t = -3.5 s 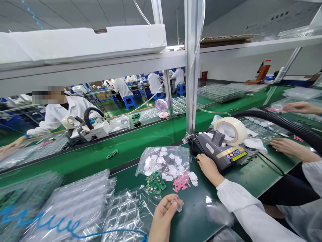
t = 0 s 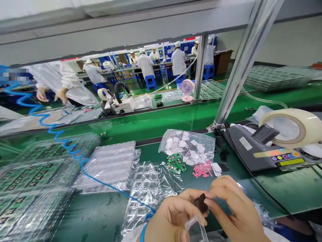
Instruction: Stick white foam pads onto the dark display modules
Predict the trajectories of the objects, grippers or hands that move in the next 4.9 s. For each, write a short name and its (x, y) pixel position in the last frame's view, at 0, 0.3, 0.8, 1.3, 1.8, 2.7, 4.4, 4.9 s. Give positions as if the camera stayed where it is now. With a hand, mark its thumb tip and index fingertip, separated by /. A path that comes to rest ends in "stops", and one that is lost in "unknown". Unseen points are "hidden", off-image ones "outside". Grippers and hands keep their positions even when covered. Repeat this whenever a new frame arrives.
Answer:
clear plastic display frame: (196, 231) (202, 231) (210, 232) (205, 210) (236, 241) (212, 231) hidden hidden
dark display module: (201, 203) (202, 202) (204, 210) (206, 192) (213, 201) (230, 221) (234, 219) (233, 216)
left hand: outside/(206, 224) outside/(213, 224) outside/(218, 220) (201, 211)/(211, 204) outside/(242, 233) (203, 233)/(227, 232) outside/(244, 229) outside/(245, 225)

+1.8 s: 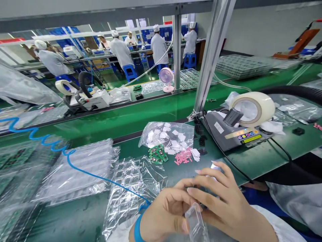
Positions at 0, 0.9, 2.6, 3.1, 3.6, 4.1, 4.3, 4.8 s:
clear plastic display frame: (196, 222) (171, 220) hidden hidden (187, 204) (187, 202) (184, 204) (179, 196)
dark display module: (180, 189) (192, 205) (198, 202) (196, 199) (189, 181) (199, 187) (196, 189) (203, 176)
left hand: (195, 233)/(203, 212) (161, 225)/(187, 217) outside/(206, 208) outside/(207, 204) (184, 212)/(194, 195) (180, 197)/(195, 195) (178, 203)/(194, 201) (174, 196)/(187, 187)
right hand: (198, 203)/(192, 192) (207, 229)/(200, 193) unknown

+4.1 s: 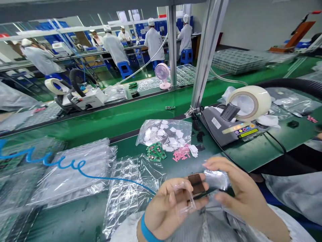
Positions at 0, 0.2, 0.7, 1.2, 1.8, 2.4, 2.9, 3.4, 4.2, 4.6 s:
clear plastic display frame: (184, 199) (181, 201) (176, 193) (175, 182) (176, 175) (169, 177) (161, 178) (182, 189) (184, 194) (181, 186)
dark display module: (196, 184) (193, 185) (200, 172) (179, 177) (176, 174) (169, 177) (161, 178) (181, 189) (184, 195) (181, 186)
pink connector strip: hidden hidden hidden hidden hidden hidden hidden (186, 186) (183, 186) (179, 179)
left hand: (177, 195)/(192, 192) (174, 201)/(191, 197) (171, 193)/(184, 184) (179, 186)/(170, 177) (180, 180)/(169, 176) (167, 170)/(177, 172) (158, 172)/(168, 172) (178, 185)/(189, 178) (181, 187)/(192, 185) (176, 181)/(186, 179)
right hand: (213, 193)/(207, 170) (192, 205)/(189, 177) (207, 176)/(202, 168) (185, 195)/(191, 181) (177, 182)/(183, 173) (205, 165)/(202, 162) (187, 157)/(189, 157) (196, 182)/(195, 191) (195, 170)/(198, 172) (192, 149)/(195, 148)

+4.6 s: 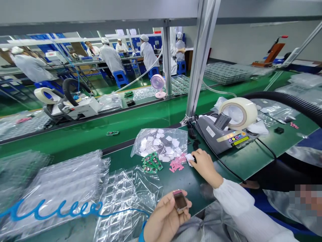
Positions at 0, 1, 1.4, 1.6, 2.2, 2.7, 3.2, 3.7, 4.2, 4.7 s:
clear plastic display frame: (180, 201) (185, 200) (188, 199) (188, 198) (187, 197) (193, 202) (196, 205) (191, 213) (193, 209) (191, 203)
dark display module: (180, 201) (186, 200) (188, 200) (188, 199) (187, 197) (193, 203) (195, 207) hidden hidden hidden
pink connector strip: (178, 193) (183, 191) (185, 191) (185, 190) (185, 188) (190, 192) (193, 194) hidden hidden hidden
white foam pad: (190, 158) (196, 194) (196, 195) (195, 192) (198, 189) (205, 193) (203, 200) (194, 212) (194, 208) (193, 206)
right hand: (189, 159)/(192, 157) (193, 187)/(188, 185) (197, 186)/(190, 189) (196, 184)/(191, 189) (214, 182)/(211, 183) (211, 185)/(196, 185) (212, 214)/(203, 205) (201, 241)/(194, 220) (198, 219)/(197, 218) (197, 215)/(195, 215)

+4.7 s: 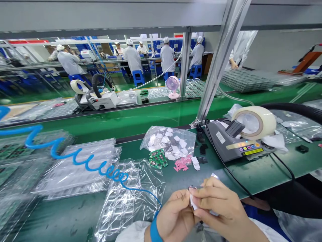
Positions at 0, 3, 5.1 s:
clear plastic display frame: (193, 198) (204, 192) (193, 188)
dark display module: hidden (204, 193) (193, 188)
pink connector strip: hidden (204, 185) (193, 180)
left hand: (194, 196)/(199, 202) (202, 191)/(198, 192) (192, 184)/(188, 185)
right hand: (197, 209)/(195, 209) (245, 190)/(243, 188) (257, 151)/(249, 151)

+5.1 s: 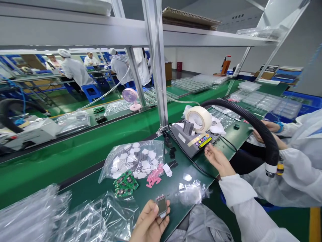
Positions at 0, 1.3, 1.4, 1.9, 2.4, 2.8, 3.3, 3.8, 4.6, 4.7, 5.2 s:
clear plastic display frame: (162, 206) (156, 202) (156, 214) (97, 231) (92, 234) (115, 234) (127, 226) hidden hidden hidden hidden
dark display module: (162, 206) (156, 201) (157, 213) (97, 231) hidden hidden hidden hidden hidden hidden hidden
white foam pad: hidden hidden hidden hidden hidden (115, 233) (127, 225) hidden hidden hidden hidden
green circuit board: hidden hidden hidden (132, 191) (146, 241) (160, 218) (165, 198) outside outside (126, 241) (126, 240)
left hand: (159, 203)/(156, 206) (150, 211)/(148, 218) (149, 223)/(146, 228) (93, 233)/(92, 239) (90, 240)/(89, 241) (117, 241)/(109, 217) (128, 234)/(120, 205) outside/(114, 202) outside/(129, 196) (142, 241)/(126, 196) outside/(119, 200)
right hand: (210, 142)/(206, 144) (152, 211)/(157, 201) (146, 219)/(157, 216) (131, 195)/(135, 189) (158, 226)/(142, 225) (169, 216)/(161, 217) (169, 206)/(165, 199) (151, 240)/outside (142, 236)/outside (145, 231)/(132, 241) (144, 233)/(130, 241)

